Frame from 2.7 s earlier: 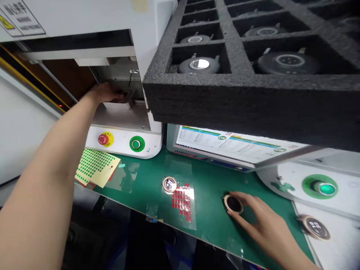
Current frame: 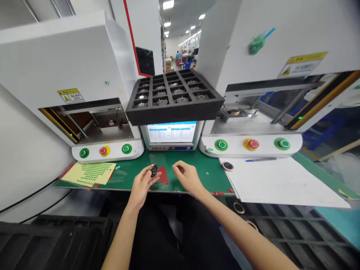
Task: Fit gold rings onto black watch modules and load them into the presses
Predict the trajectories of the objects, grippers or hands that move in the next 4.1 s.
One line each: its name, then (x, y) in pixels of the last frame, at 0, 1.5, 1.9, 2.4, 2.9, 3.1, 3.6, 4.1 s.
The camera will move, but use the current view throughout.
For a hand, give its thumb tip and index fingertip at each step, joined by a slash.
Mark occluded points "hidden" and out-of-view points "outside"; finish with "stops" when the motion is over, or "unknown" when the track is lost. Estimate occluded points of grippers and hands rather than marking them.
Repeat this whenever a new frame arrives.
gold-rimmed black watch module: (154, 171) (192, 228) (194, 231) (194, 222) (180, 171) stops
gold-rimmed black watch module: (227, 166) (227, 166) (227, 166) (227, 166) (227, 166) (230, 163) (215, 215) (206, 225)
left hand: (156, 169)/(157, 169) (197, 227)/(201, 219) (198, 231)/(202, 222) (196, 221)/(200, 214) (180, 169)/(179, 167) (181, 169)/(179, 166) (215, 206)/(219, 212) (209, 227)/(208, 221)
right hand: (169, 164)/(171, 165) (202, 226)/(209, 231) (206, 227)/(210, 233) (210, 222)/(212, 223) (225, 165)/(238, 157) (222, 162)/(231, 155) (220, 221)/(228, 191) (219, 228)/(232, 211)

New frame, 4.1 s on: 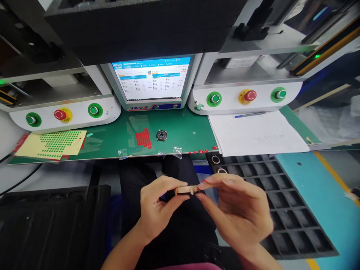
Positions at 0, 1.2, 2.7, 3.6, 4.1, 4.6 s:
gold-rimmed black watch module: (187, 191) (182, 195) (173, 186) (191, 189) (236, 161) (233, 159)
left hand: (190, 194)/(189, 189) (181, 196)/(184, 192) (170, 176)/(182, 186) (194, 181)/(188, 185) (190, 179)/(186, 183) (174, 148)/(175, 151)
right hand: (201, 193)/(226, 183) (198, 200)/(207, 200) (184, 209)/(166, 203) (203, 193)/(222, 177) (233, 156)/(237, 152) unknown

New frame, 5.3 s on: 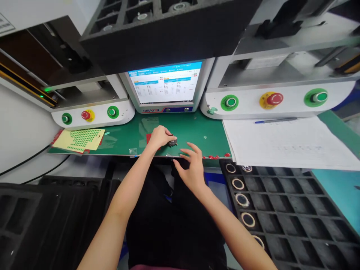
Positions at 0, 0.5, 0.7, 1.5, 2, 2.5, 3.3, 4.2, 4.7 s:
gold-rimmed black watch module: (172, 142) (165, 150) (166, 163) (179, 180) (182, 181) (232, 193) (255, 183) stops
clear protective film with blue tab: hidden (183, 172) (191, 180) (186, 183) (183, 181) hidden hidden hidden hidden
left hand: (176, 139)/(173, 139) (165, 142)/(166, 148) (167, 160)/(169, 163) (169, 180)/(181, 171) (179, 182)/(184, 176) (211, 192)/(210, 193) (201, 189)/(202, 191) outside outside
right hand: (177, 160)/(181, 153) (186, 169)/(202, 161) (191, 177)/(210, 169) (186, 183)/(206, 178) (186, 182)/(206, 177) (238, 191)/(260, 180) (270, 182)/(273, 180) unknown

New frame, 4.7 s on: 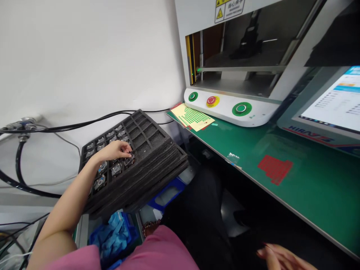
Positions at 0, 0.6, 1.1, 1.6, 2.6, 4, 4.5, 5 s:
clear protective film with blue tab: hidden (127, 149) (130, 151) (129, 152) (281, 190) (270, 186) stops
left hand: (134, 156)/(130, 153) (124, 152)/(124, 154) (124, 148)/(132, 147) (131, 149)/(130, 149) (285, 183)/(283, 182) (125, 137)/(123, 137) (128, 139)/(125, 139) (195, 144)/(196, 140)

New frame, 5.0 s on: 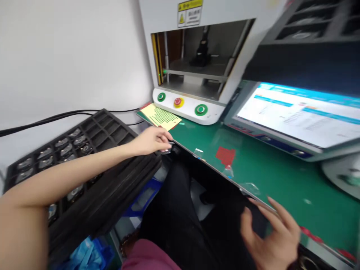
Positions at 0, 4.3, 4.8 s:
left hand: (169, 148)/(170, 143) (147, 130)/(147, 130) (93, 185)/(96, 175)

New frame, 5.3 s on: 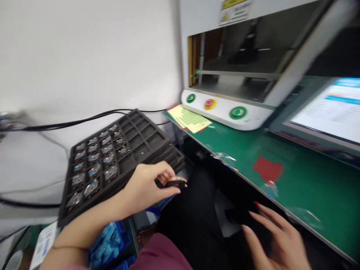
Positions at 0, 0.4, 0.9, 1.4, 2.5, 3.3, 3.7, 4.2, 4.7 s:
gold-rimmed black watch module: (176, 183) (271, 227) (288, 225) (294, 251) (287, 245) (294, 251) (297, 237) (288, 233) (304, 259)
small red sticker: (257, 204) (268, 200) (329, 237) outside (307, 260) (305, 255) (299, 226) hidden hidden
left hand: (177, 187)/(172, 180) (282, 246)/(278, 227) outside/(324, 229) outside/(335, 252) outside/(324, 243) outside/(338, 247) (304, 224)/(315, 251) (306, 244)/(305, 258) (311, 266)/outside
right hand: (241, 224)/(243, 210) (280, 230)/(259, 224) (329, 243)/(334, 243) (330, 268)/outside (307, 257)/(331, 265) outside/(326, 244) (349, 260)/(341, 248) (307, 233)/(299, 220) (321, 244)/(311, 233)

